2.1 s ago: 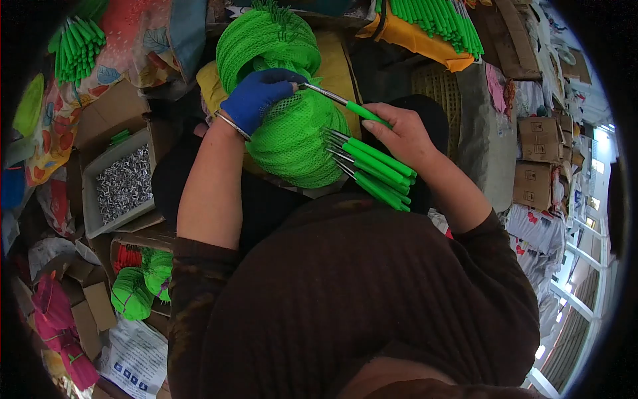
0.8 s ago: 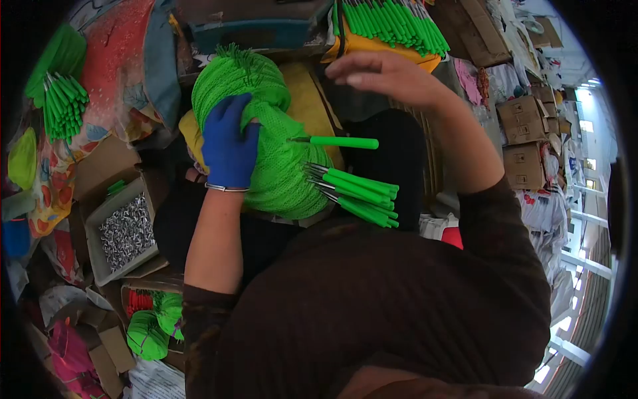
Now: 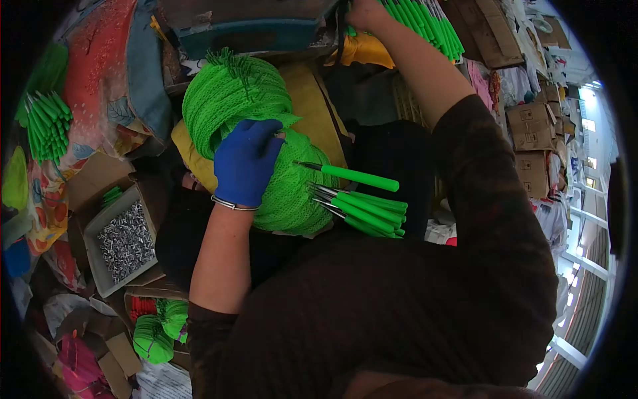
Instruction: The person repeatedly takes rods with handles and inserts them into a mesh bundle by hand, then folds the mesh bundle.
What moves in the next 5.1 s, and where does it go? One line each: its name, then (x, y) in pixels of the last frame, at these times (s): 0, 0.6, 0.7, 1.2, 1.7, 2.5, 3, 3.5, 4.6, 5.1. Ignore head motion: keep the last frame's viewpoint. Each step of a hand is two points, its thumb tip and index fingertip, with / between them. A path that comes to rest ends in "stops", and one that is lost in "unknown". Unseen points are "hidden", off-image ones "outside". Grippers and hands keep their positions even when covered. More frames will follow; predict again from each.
green-handled metal rod: (352, 20) (345, 80) (331, 116) (324, 146) (327, 148) (356, 192) stops
green-handled metal rod: hidden hidden hidden hidden hidden hidden (364, 19) (346, 117) (333, 155) (328, 159)
left hand: (281, 137)/(276, 127) (268, 138)/(273, 127) (265, 138)/(271, 128) (260, 142)/(266, 131) (276, 152)/(282, 141) (246, 132)/(238, 107) (277, 141)/(275, 126) (253, 139)/(255, 129) (273, 157)/(281, 147) (273, 154)/(278, 146)
right hand: (339, 8)/(339, 3) (342, 108)/(335, 96) (333, 148)/(330, 133) (339, 174)/(330, 158) (346, 173)/(327, 159) (357, 23)/(355, 9) (359, 32)/(357, 11) (333, 162)/(326, 142) (348, 180)/(345, 172) (345, 182)/(342, 172)

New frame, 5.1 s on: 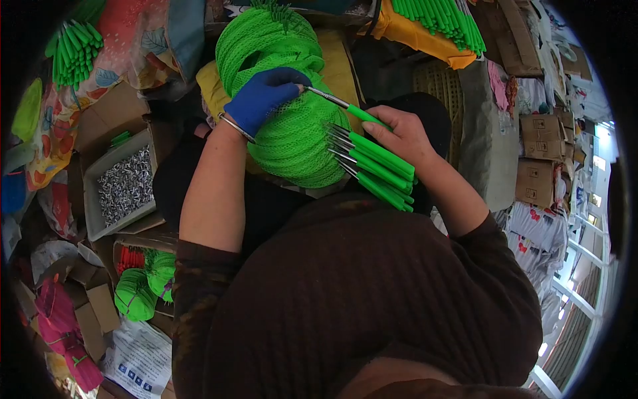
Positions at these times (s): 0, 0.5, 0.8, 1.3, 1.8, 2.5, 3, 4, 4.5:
green-handled metal rod: (351, 108) (351, 100) (342, 103) (371, 134) hidden hidden hidden hidden hidden
green-handled metal rod: hidden hidden hidden hidden outside (355, 93) (352, 100) (372, 113) (372, 113)
left hand: (301, 89)/(307, 85) (307, 96)/(313, 89) (321, 108)/(323, 89) (306, 77)/(305, 60) (312, 99)/(318, 97) (300, 79)/(306, 74) (300, 80)/(306, 75) (302, 85)/(300, 63) (283, 58)/(282, 43)
right hand: (366, 126)/(364, 120) (374, 121)/(361, 105) (359, 121)/(350, 109) (392, 9)/outside outside (366, 116)/(363, 110) (368, 119)/(362, 112) (381, 54)/(356, 34) outside

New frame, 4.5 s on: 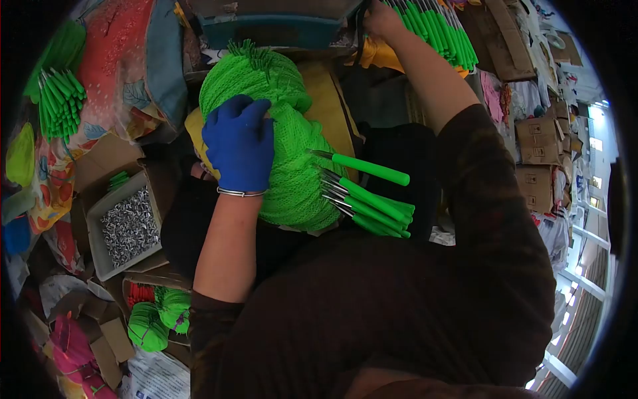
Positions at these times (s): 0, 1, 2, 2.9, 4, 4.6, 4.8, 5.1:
green-handled metal rod: hidden (346, 137) (345, 166) (362, 191) stops
green-handled metal rod: hidden hidden hidden hidden (352, 93) (334, 147) (342, 155) (337, 159)
left hand: (267, 116)/(263, 99) (288, 141)/(297, 134) (291, 146)/(296, 138) (277, 129)/(272, 105) (276, 126)/(278, 114) (284, 143)/(290, 135) stops
right hand: (368, 18)/(367, 8) (347, 158)/(345, 146) (365, 178)/(355, 165) (378, 44)/(375, 31) (336, 137)/(330, 115) (350, 168)/(340, 154) (356, 173)/(346, 161) (353, 177)/(345, 164)

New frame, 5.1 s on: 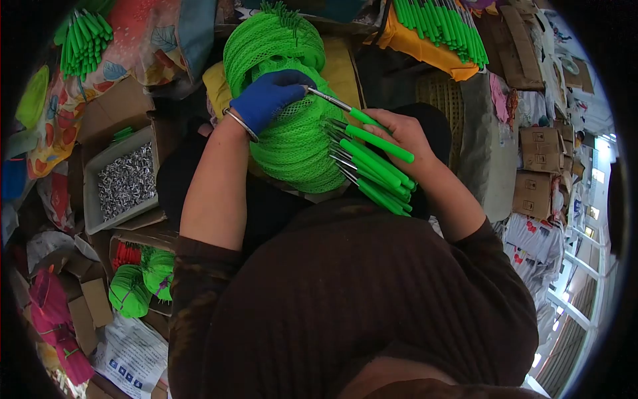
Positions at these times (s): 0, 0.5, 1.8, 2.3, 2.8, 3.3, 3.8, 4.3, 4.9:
green-handled metal rod: (352, 111) (357, 110) (346, 98) (375, 110) stops
green-handled metal rod: hidden hidden hidden hidden hidden (410, 7) (361, 100) (354, 111) (353, 99)
left hand: (306, 90)/(311, 87) (306, 92)/(311, 88) (314, 107)/(319, 95) (299, 91)/(301, 68) (290, 71)/(287, 56) (315, 89)/(319, 79) (303, 93)/(311, 87) (302, 89)/(309, 84) (304, 95)/(310, 90)
right hand: (366, 128)/(359, 118) (372, 127)/(365, 113) (375, 109)/(372, 102) (398, 48)/(383, 37) (390, 9)/outside (406, 19)/(407, 8) (352, 117)/(351, 103) (366, 129)/(358, 115) (382, 113)/(367, 97)

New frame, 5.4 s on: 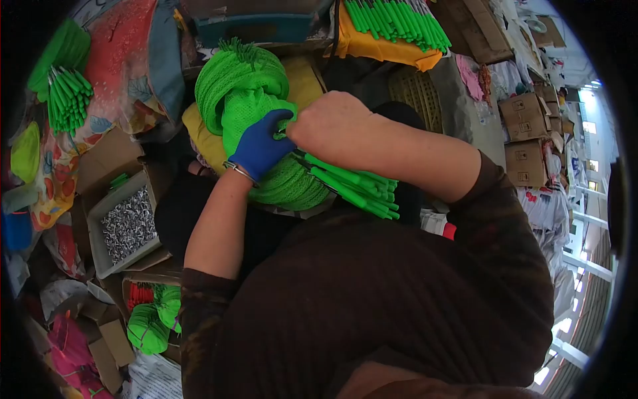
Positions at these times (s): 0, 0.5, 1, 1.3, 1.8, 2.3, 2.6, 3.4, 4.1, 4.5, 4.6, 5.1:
green-handled metal rod: (304, 134) (337, 132) (337, 132) (337, 132) hidden hidden hidden hidden hidden hidden hidden hidden
green-handled metal rod: hidden hidden hidden outside (293, 129) (313, 109) (309, 120) (301, 112) (337, 84) stops
left hand: (295, 138)/(290, 114) (264, 115)/(256, 95) (250, 92)/(245, 85) (274, 106)/(266, 103) (252, 112)/(257, 104) (254, 113)/(262, 106) (256, 113)/(262, 107) (259, 115)/(265, 109) (248, 100)/(243, 75) (257, 102)/(253, 82) (260, 97)/(254, 84) (271, 105)/(273, 94)
right hand: (315, 143)/(311, 137) (350, 39)/(348, 27) (359, 19)/(359, 6) (358, 17)/(364, 4) (276, 154)/(268, 145) (330, 131)/(326, 120) (328, 134)/(323, 125) (329, 121)/(318, 104) (357, 51)/(347, 42) (353, 21)/(356, 13) (353, 18)/(355, 12) (332, 39)/(332, 30)

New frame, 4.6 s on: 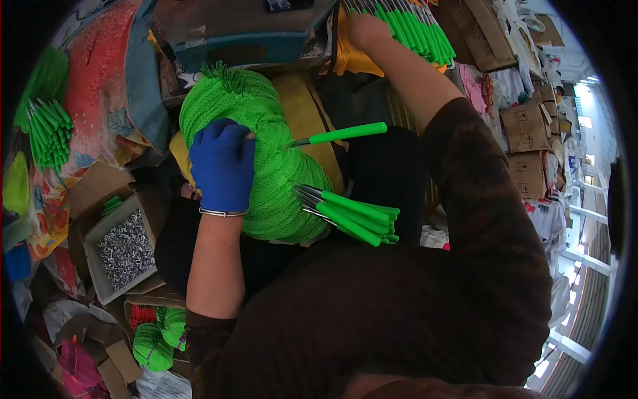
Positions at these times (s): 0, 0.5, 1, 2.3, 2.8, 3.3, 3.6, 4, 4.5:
green mesh net bundle with handles: (281, 199) (281, 199) (281, 199) (281, 199) (281, 199) (274, 189) (269, 189) (271, 189) (281, 184)
green-handled metal rod: hidden (341, 52) (317, 153) (303, 169) (304, 174) (341, 194) hidden hidden hidden
left hand: (250, 137)/(243, 123) (264, 146)/(265, 132) (253, 164)/(260, 153) (262, 164)/(268, 157) (277, 176)/(275, 155) (287, 187)/(287, 173) (290, 189)/(288, 173) (293, 193)/(293, 176) (174, 164)/(183, 145)
right hand: (352, 28)/(354, 21) (332, 71)/(332, 57) (319, 178)/(319, 162) (332, 178)/(316, 162) (308, 192)/(290, 169) (337, 222)/(336, 208) (335, 213)/(333, 220) (332, 200)/(325, 217) (372, 229)/(348, 221)

